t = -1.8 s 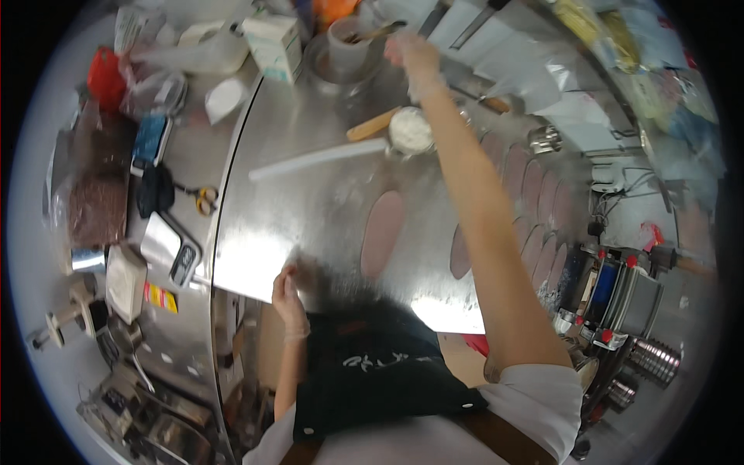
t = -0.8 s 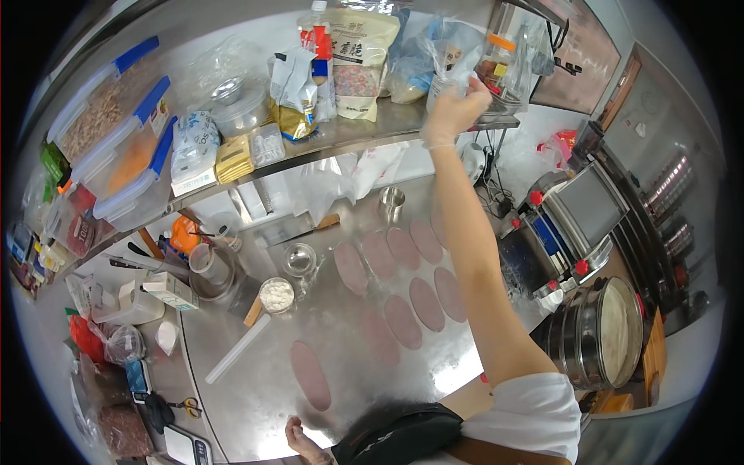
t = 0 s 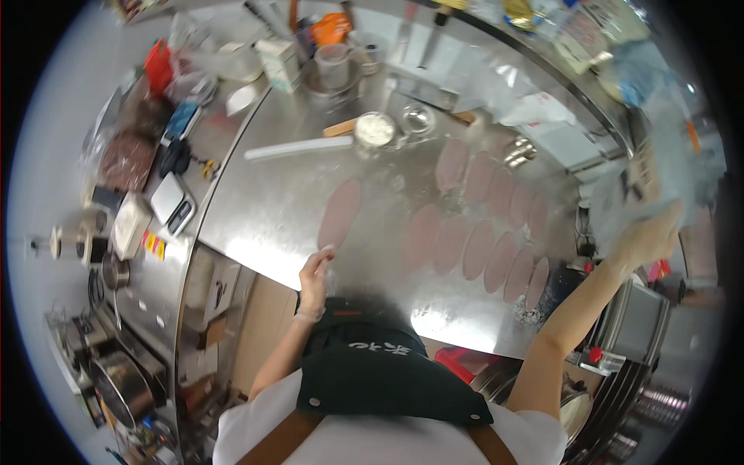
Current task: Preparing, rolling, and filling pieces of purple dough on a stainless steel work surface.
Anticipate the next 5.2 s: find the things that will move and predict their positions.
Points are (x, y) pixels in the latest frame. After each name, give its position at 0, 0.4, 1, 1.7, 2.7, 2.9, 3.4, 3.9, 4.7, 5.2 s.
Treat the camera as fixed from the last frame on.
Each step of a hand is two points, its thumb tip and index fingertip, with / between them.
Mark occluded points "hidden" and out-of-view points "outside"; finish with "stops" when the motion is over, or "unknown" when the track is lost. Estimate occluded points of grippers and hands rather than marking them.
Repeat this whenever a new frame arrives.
white resealable pouch of dark filling: (637, 184) (291, 213) (254, 206) (259, 208) (274, 212) (277, 206) (267, 198) (267, 198) hidden hidden
left hand: (324, 261)/(331, 252) (245, 220)/(219, 193) (248, 187)/(253, 187) (254, 197)/(258, 198) (251, 185)/(246, 185) (253, 184)/(250, 182) (258, 210)/(254, 179) (328, 375)/(343, 355) (439, 456)/(451, 450) (554, 458)/(562, 458)
right hand: (654, 200)/(668, 194) (326, 198)/(323, 206) (275, 192)/(278, 201) (261, 191)/(261, 208) (276, 221)/(278, 235) (278, 211)/(280, 226) (326, 281)/(321, 289) (362, 412)/(362, 409) outside outside

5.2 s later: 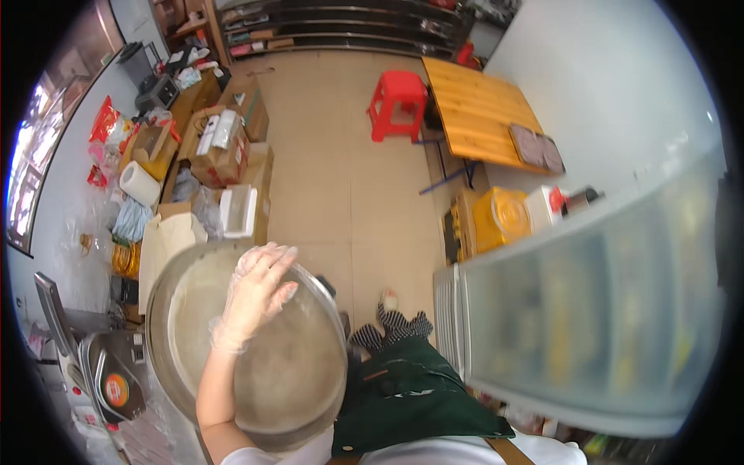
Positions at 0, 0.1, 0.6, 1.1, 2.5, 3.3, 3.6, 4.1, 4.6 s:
left hand: (295, 293)/(294, 259) (284, 264)/(280, 235) (261, 202)/(250, 188) (290, 91)/(286, 89) (324, 65)/(319, 70) (367, 30)/(367, 32) (392, 41)/(392, 42) (431, 39)/(429, 42) (454, 42)/(451, 45)
right hand: (478, 400)/(484, 398) (493, 370)/(499, 368) (443, 124)/(445, 120) (432, 128)/(438, 133) (418, 49)/(420, 54) (415, 60)/(414, 63) (450, 54)/(451, 59) (495, 37)/(496, 40) (527, 35)/(526, 35)

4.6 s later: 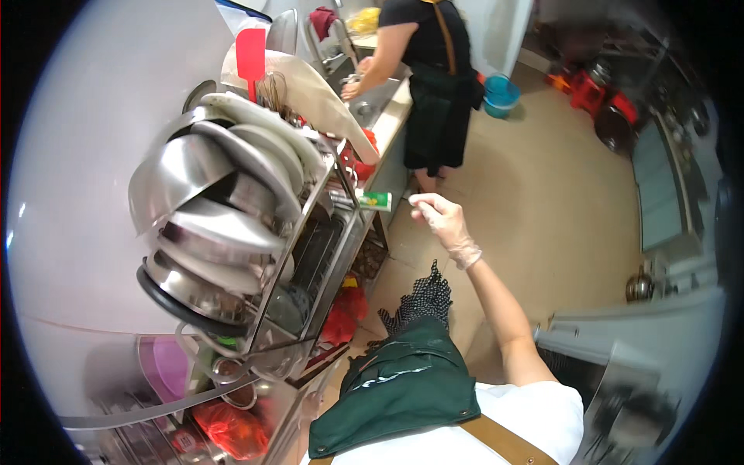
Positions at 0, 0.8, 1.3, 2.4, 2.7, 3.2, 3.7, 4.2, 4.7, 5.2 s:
metal spoon: hidden hidden hidden (270, 83) (320, 184) (308, 459) outside outside outside outside
left hand: (327, 394)/(330, 394) (384, 361)/(384, 362) (402, 352)/(402, 351) (408, 366)/(404, 365) (355, 356)/(349, 337) (305, 461)/(312, 441) outside outside outside outside
right hand: (421, 206)/(413, 202) (321, 87)/(316, 79) (277, 141)/(279, 143) (283, 57)/(272, 49) (358, 183)/(349, 188) (282, 444)/(272, 448) outside outside outside outside

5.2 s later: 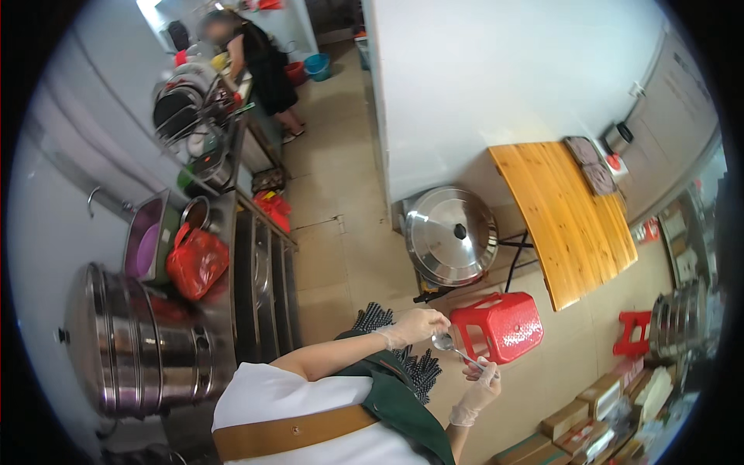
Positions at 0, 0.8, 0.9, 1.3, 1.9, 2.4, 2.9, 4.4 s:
metal spoon: (458, 352) (469, 348) (471, 353) (516, 398) (600, 401) (631, 385) (674, 299) (703, 267)
left hand: (444, 329)/(447, 324) (457, 330)/(454, 330) (465, 331)/(462, 332) (520, 381)/(513, 383) (567, 364)/(563, 364) (625, 329)/(622, 328) (583, 318)/(578, 324) (665, 234)/(663, 232)
right hand: (495, 364)/(483, 361) (496, 358)/(485, 356) (495, 366)/(486, 361) (527, 418)/(525, 412) (609, 414)/(604, 412) (643, 393)/(637, 393) (684, 303)/(680, 304) (706, 277)/(704, 275)

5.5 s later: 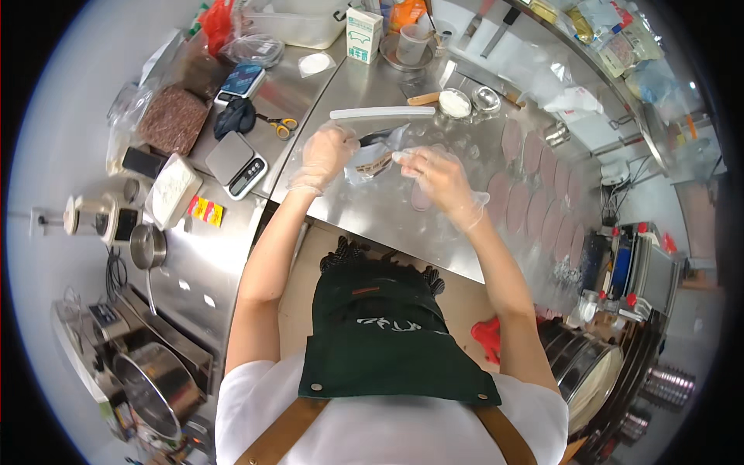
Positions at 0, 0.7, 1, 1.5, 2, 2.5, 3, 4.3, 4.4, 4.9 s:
white resealable pouch of dark filling: (371, 155) (400, 138) (425, 134) (444, 131) (445, 127) (424, 106) (405, 99) (408, 105) (410, 107) (418, 118)
metal spoon: (388, 152) (394, 155) (402, 155) (416, 155) (428, 156) (453, 177) (448, 167) (438, 180) (449, 180) hidden
left hand: (352, 143)/(351, 135) (366, 152)/(368, 141) (373, 152)/(373, 143) (379, 147)/(377, 140) (389, 142)/(386, 132) (373, 125)/(369, 120) (368, 122)/(363, 120) (373, 126)/(370, 121) (373, 130)/(371, 123) (378, 144)/(379, 136)
right hand: (405, 173)/(403, 161) (394, 174)/(400, 163) (393, 160)/(394, 161) (403, 155)/(402, 157) (457, 165)/(446, 166) (474, 192)/(468, 190) (460, 176)/(458, 178) (440, 199)/(446, 192) (451, 201)/(455, 197) (405, 149)/(406, 145)

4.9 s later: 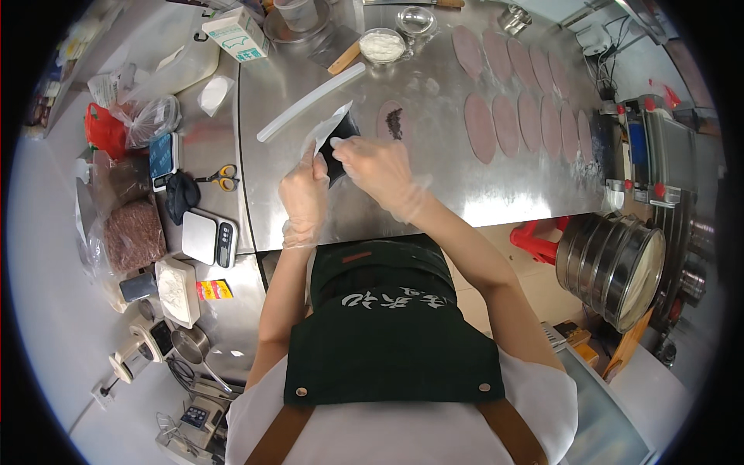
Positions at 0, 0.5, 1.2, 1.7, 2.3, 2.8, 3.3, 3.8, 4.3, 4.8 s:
white resealable pouch of dark filling: (334, 145) (344, 152) (362, 137) (338, 141) (335, 142) (335, 142) (337, 140) (334, 141) (337, 139) (348, 138)
metal spoon: hidden hidden (396, 139) (506, 136) (499, 127) (498, 133) (499, 143) (509, 140) (518, 118) (358, 139)
left hand: (319, 157)/(315, 145) (325, 156)/(323, 144) (341, 141)/(336, 129) (320, 147)/(314, 133) (315, 147)/(308, 136) (313, 146)/(306, 135) (317, 144)/(308, 133) (315, 145)/(307, 133) (318, 146)/(310, 133) (331, 146)/(323, 136)
right hand: (348, 153)/(347, 148) (352, 147)/(352, 147) (443, 138)/(429, 140) (532, 152)/(523, 149) (518, 137)/(512, 135) (516, 145)/(510, 142) (515, 158)/(511, 154) (532, 157)/(525, 154) (526, 133)/(528, 128) (382, 157)/(377, 144)

